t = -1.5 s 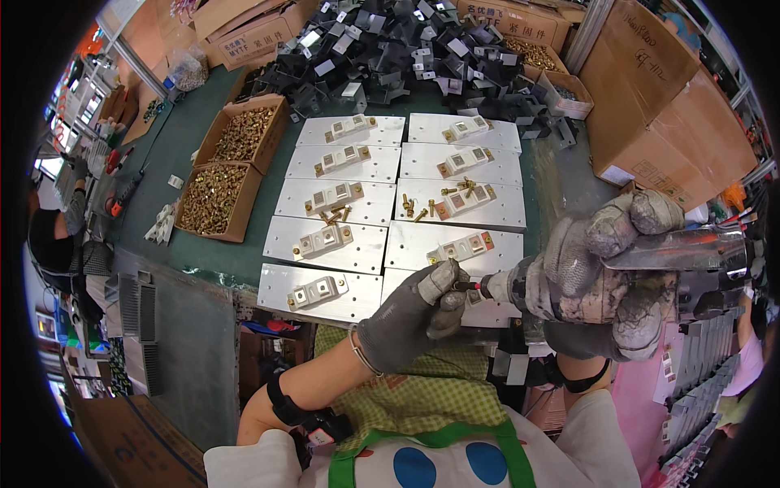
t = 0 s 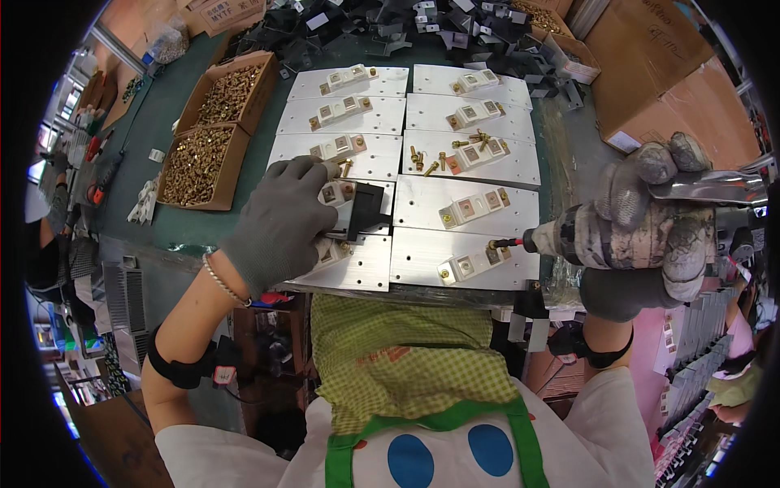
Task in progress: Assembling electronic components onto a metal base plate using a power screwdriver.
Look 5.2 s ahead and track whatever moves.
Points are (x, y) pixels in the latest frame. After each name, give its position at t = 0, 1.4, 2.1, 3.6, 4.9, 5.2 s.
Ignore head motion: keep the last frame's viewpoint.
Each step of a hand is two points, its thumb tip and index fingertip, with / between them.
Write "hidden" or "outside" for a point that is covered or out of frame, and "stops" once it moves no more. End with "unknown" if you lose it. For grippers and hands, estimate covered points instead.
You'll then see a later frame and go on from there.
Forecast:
tape-wrapped power screwdriver: (634, 234) (425, 273) (406, 281) (651, 192) (671, 152) (658, 143)
black and silver bent bracket: (363, 210) (401, 310) (402, 305) (418, 316) stops
brass screw: (492, 244) (382, 279) (386, 279) (419, 277) stops
left hand: (320, 243)/(317, 234) (410, 339)/(412, 336) (410, 336)/(412, 331) (410, 162)/(414, 149) (320, 51)/(288, 51) (319, 52)/(284, 48)
right hand: (698, 264)/(680, 132) (435, 357)/(454, 168) (385, 300)/(382, 230) (709, 209)/(671, 87) (714, 160)/(701, 94) (690, 157)/(686, 95)

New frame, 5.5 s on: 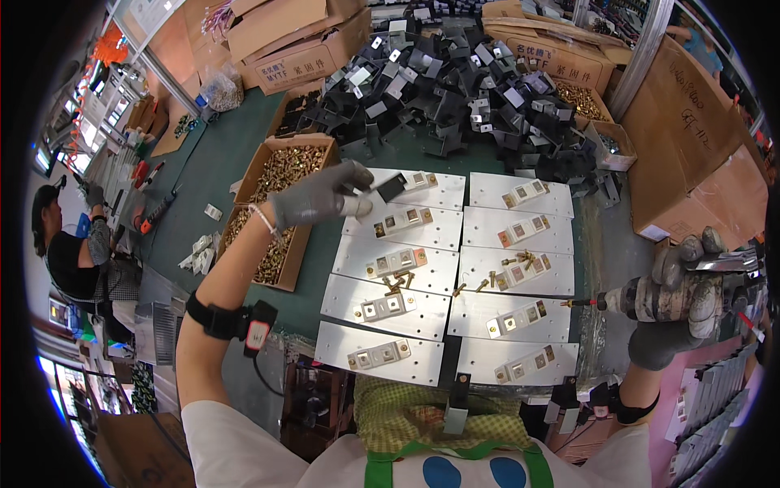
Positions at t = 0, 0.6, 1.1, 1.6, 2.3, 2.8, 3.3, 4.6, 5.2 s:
tape-wrapped power screwdriver: (670, 298) (652, 340) (542, 403) (524, 410) (557, 387) (475, 416) (455, 415) (533, 400) (631, 275)
black and silver bent bracket: (388, 190) (392, 261) (405, 408) (430, 406) (432, 405) (435, 405) (430, 404) stops
brass screw: (565, 304) (549, 336) (464, 380) (447, 389) (445, 373) (422, 385) (428, 383) stops
left hand: (369, 202)/(367, 179) (383, 291)/(369, 236) (401, 431)/(404, 399) (429, 417)/(430, 399) (431, 418)/(432, 394) (435, 416)/(434, 393) (416, 416)/(421, 406) (434, 299)/(452, 319) (398, 165)/(388, 168)
right hand: (704, 297)/(703, 223) (694, 351)/(699, 256) (588, 444)/(577, 328) (565, 432)/(575, 329) (552, 354)/(539, 325) (428, 435)/(424, 379) (436, 426)/(433, 339) (556, 469)/(632, 287) (695, 324)/(708, 164)

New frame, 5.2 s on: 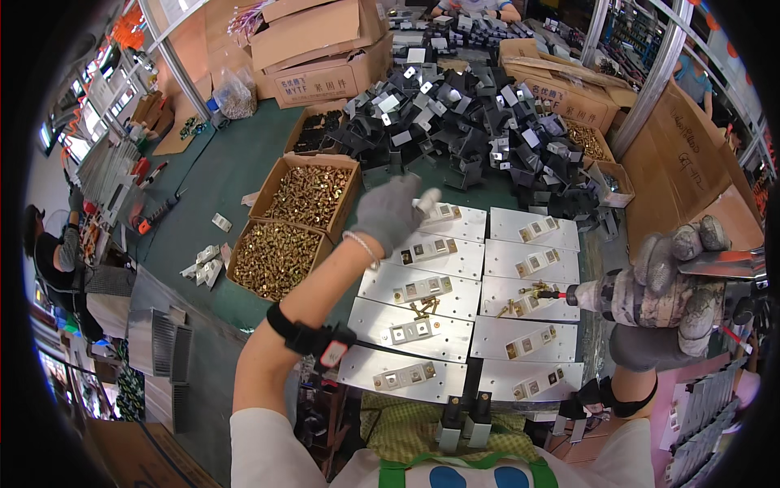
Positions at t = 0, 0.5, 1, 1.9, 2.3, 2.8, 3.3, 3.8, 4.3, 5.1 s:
tape-wrapped power screwdriver: (652, 299) (663, 289) (601, 296) (280, 383) (284, 386) (271, 389) (274, 395) (296, 394) (319, 401) hidden
black and silver bent bracket: hidden hidden (324, 336) (328, 406) stops
brass screw: (535, 294) (556, 297) (494, 305) (311, 381) (314, 384) (313, 387) (317, 386) (332, 383) stops
left hand: (430, 194)/(416, 196) (386, 174)/(363, 160) (313, 348)/(327, 330) (344, 426)/(349, 400) (343, 422)/(350, 402) (344, 422)/(350, 402) (344, 422)/(350, 395) (346, 420)/(353, 394) (337, 401)/(347, 399) (358, 452)/(375, 464)
right hand: (695, 329)/(708, 222) (693, 311)/(701, 226) (668, 332)/(640, 216) (269, 387)/(249, 294) (274, 403)/(272, 314) (259, 409)/(264, 327) (265, 417)/(271, 346) (291, 395)/(285, 347) (328, 442)/(280, 348) unknown

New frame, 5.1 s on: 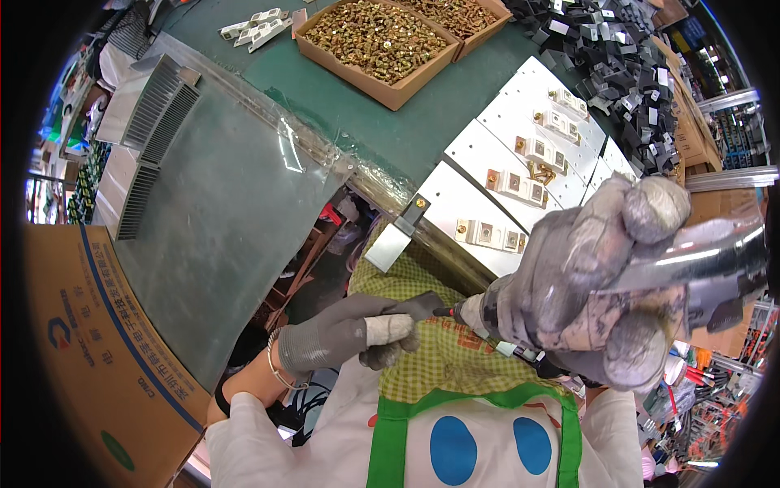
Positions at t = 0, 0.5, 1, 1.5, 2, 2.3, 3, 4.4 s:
tape-wrapped power screwdriver: hidden hidden hidden hidden hidden (600, 318) (702, 278) (720, 334)
flat dark metal bar: (414, 307) (433, 307) (435, 304) (435, 309) (440, 311) (427, 316) hidden hidden
left hand: (411, 317)/(411, 341) (428, 318)/(425, 347) (432, 317)/(427, 343) (433, 322)/(430, 348) (436, 323)/(430, 352) (418, 326)/(406, 344) (384, 321)/(387, 308) (614, 298)/(622, 285)

